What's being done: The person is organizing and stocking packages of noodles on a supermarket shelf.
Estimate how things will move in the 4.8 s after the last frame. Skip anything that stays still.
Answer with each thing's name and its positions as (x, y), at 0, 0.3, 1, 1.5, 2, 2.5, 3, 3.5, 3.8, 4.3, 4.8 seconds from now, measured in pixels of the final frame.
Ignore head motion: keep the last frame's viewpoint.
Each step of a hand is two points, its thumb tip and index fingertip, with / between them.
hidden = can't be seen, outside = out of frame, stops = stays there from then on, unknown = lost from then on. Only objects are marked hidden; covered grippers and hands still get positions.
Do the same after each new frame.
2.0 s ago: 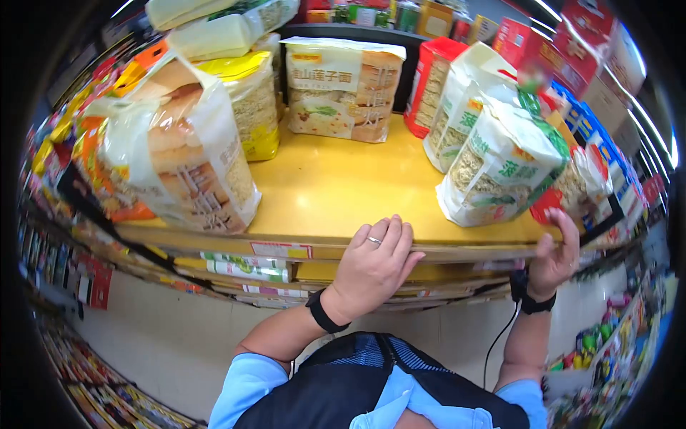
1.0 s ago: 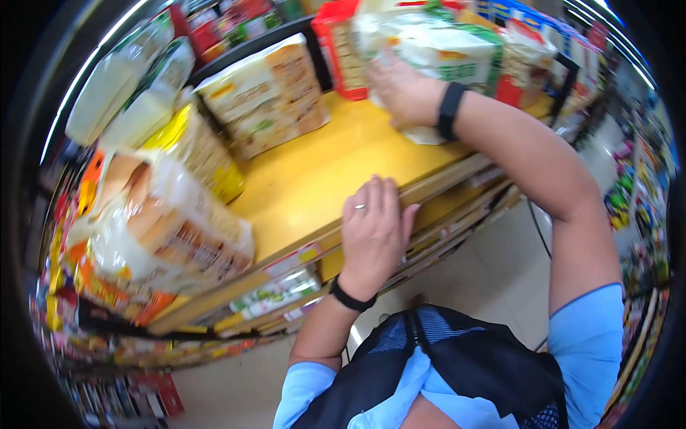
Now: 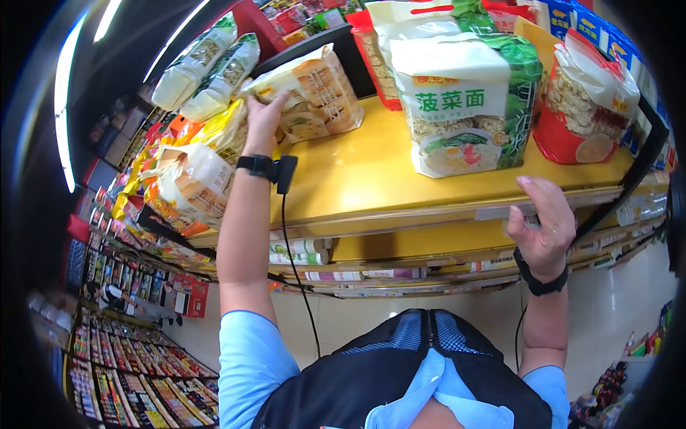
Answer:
green and white spinach noodle pack: (466, 107) (466, 107) (466, 107) (465, 102) (469, 103) (488, 110) (488, 110) (488, 110) (488, 110) (472, 107) (493, 106)
red and white pork rib noodle pack: (584, 105) (584, 105) (584, 105) (581, 102) (584, 105) (588, 100) (585, 96) (577, 91) (573, 94) (591, 101) (591, 103)
yellow sliced noodle bag: (538, 48) (538, 48) (538, 48) (538, 48) (538, 48) (546, 28) (527, 29) stops
left hand: (289, 90)/(267, 89) (298, 96)/(288, 88) (379, 118)/(363, 75) (442, 131)/(421, 84) (431, 118)/(400, 65) (554, 32)/(551, 17) (533, 29)/(513, 22) (519, 23)/(491, 13) unknown
right hand: (514, 207)/(526, 181) (527, 221)/(536, 197) (554, 188)/(581, 139) (581, 112)/(602, 44) (594, 127)/(623, 70) (607, 186)/(629, 136) (602, 193)/(619, 138) (593, 164)/(599, 114) (594, 163)/(600, 113) (596, 158)/(612, 116) (545, 181)/(556, 123)

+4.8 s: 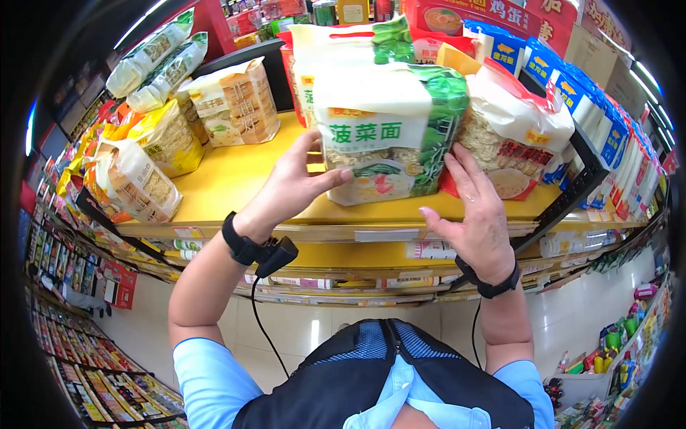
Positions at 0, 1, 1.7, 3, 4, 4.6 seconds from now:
green and white spinach noodle pack: (388, 134) (377, 136) (420, 134) stops
green and white spinach noodle pack: (343, 56) (340, 68) (406, 52) stops
beige yam and lotus seed noodle pack: (234, 104) (234, 104) (234, 104) (241, 110) (209, 147) (179, 83)
left hand: (351, 173)/(334, 137) (327, 189)/(322, 121) (314, 72)/(318, 75) (234, 117)/(212, 95) (189, 145)/(182, 113) (96, 128)/(115, 98)
right hand: (429, 211)/(451, 155) (403, 205)/(440, 145) (420, 247)/(454, 199) (302, 285)/(313, 243) (254, 189)/(295, 129) (206, 120)/(244, 3)

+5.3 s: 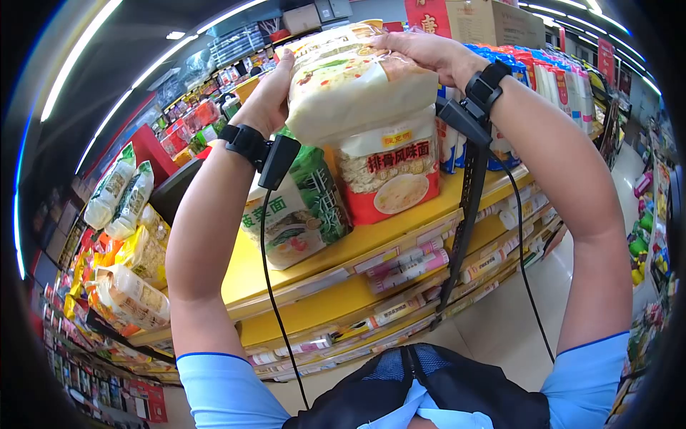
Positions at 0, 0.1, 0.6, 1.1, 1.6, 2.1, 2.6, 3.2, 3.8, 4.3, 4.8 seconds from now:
beige yam and lotus seed noodle pack: (359, 80) (359, 82) (333, 49) (339, 58) (352, 79) (339, 59) (259, 95) (257, 112) (250, 117) (260, 122) (260, 125)
left hand: (290, 51)/(319, 62) (295, 50)/(325, 62) (301, 27)/(275, 21) (329, 59)/(286, 24) (336, 72)/(308, 54) (309, 38)/(298, 27) (208, 62)/(204, 59) (225, 125)/(230, 120) (214, 134)/(215, 130) (226, 145)/(227, 133) (253, 256)/(219, 208)
right hand: (366, 42)/(365, 53) (371, 35)/(380, 51) (360, 27)/(340, 2) (365, 48)/(357, 32) (371, 51)/(373, 41) (365, 17)/(359, 12) (267, 28)/(270, 26) (261, 84)/(274, 78) (264, 98)/(285, 67) (372, 168)/(334, 117) (373, 153)/(334, 94)

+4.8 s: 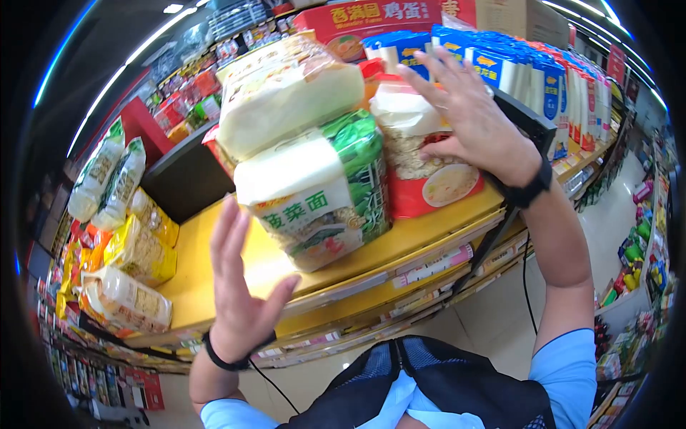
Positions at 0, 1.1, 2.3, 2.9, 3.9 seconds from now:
red and white pork rib noodle pack: (431, 150) (425, 144) (462, 176) (474, 202) (478, 209)
yellow sliced noodle bag: (391, 109) (391, 109) (391, 109) (391, 109) (406, 117)
left hand: (287, 269)/(242, 208) (284, 290)/(281, 278) (292, 302)/(288, 290) (321, 228)/(300, 208) (411, 72)/(398, 65)
right hand: (431, 143)/(402, 68) (446, 223)/(438, 173) (469, 217)/(465, 146) (500, 214)/(496, 189) (515, 240)/(508, 221)

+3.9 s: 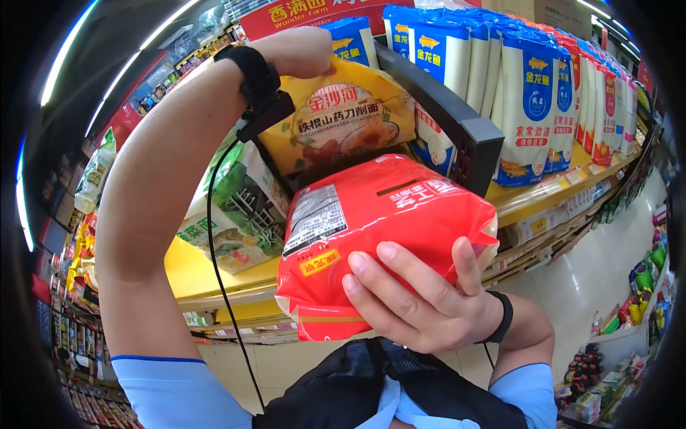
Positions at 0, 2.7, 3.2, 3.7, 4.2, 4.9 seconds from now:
red and white pork rib noodle pack: (381, 241) hidden (338, 138) (342, 122) (345, 101) (348, 71)
yellow sliced noodle bag: (338, 120) hidden (134, 161) (144, 162) (255, 181) (334, 160)

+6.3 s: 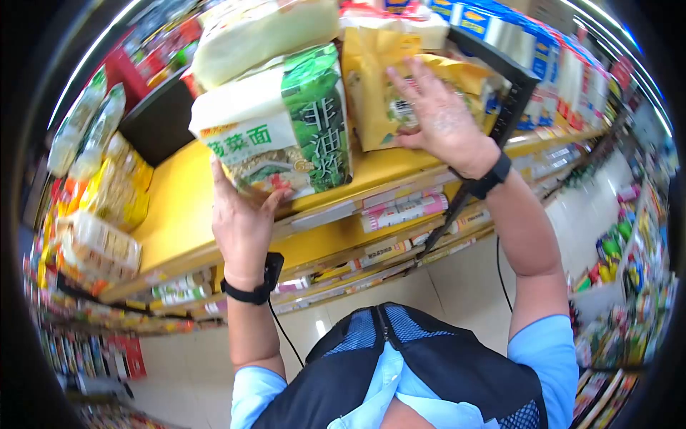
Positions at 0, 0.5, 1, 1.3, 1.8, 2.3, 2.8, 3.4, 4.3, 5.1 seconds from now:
green and white spinach noodle pack: (277, 131) (291, 128) (291, 127) (288, 127) (295, 124) (295, 124) (295, 124) (287, 125) (315, 114) (314, 117)
green and white spinach noodle pack: hidden hidden hidden hidden hidden hidden hidden hidden (259, 90) (271, 102)
yellow sliced noodle bag: (413, 94) (434, 88) (432, 94) (434, 96) (429, 99) (462, 98) (447, 102) (435, 93) stops
red noodle pack with clear window: hidden (194, 89) (194, 89) (194, 89) (194, 89) (194, 89) (194, 89) (194, 89) (194, 89) (221, 96)
left hand: (276, 193)/(212, 158) (279, 192)/(228, 158) (273, 192)/(228, 159) (270, 190)/(223, 161) (415, 168)/(387, 123) (431, 151)/(405, 118) (421, 164)/(394, 130) (278, 194)/(237, 155) (266, 120)/(255, 91) (225, 107)/(225, 103)
right hand: (399, 138)/(390, 71) (373, 138)/(360, 95) (377, 143)/(383, 108) (376, 150)/(378, 116) (527, 113)/(488, 110) (549, 141)/(518, 118) (523, 151)/(505, 117) (374, 216)/(405, 131) (302, 197)/(331, 139) (388, 229)/(405, 187)

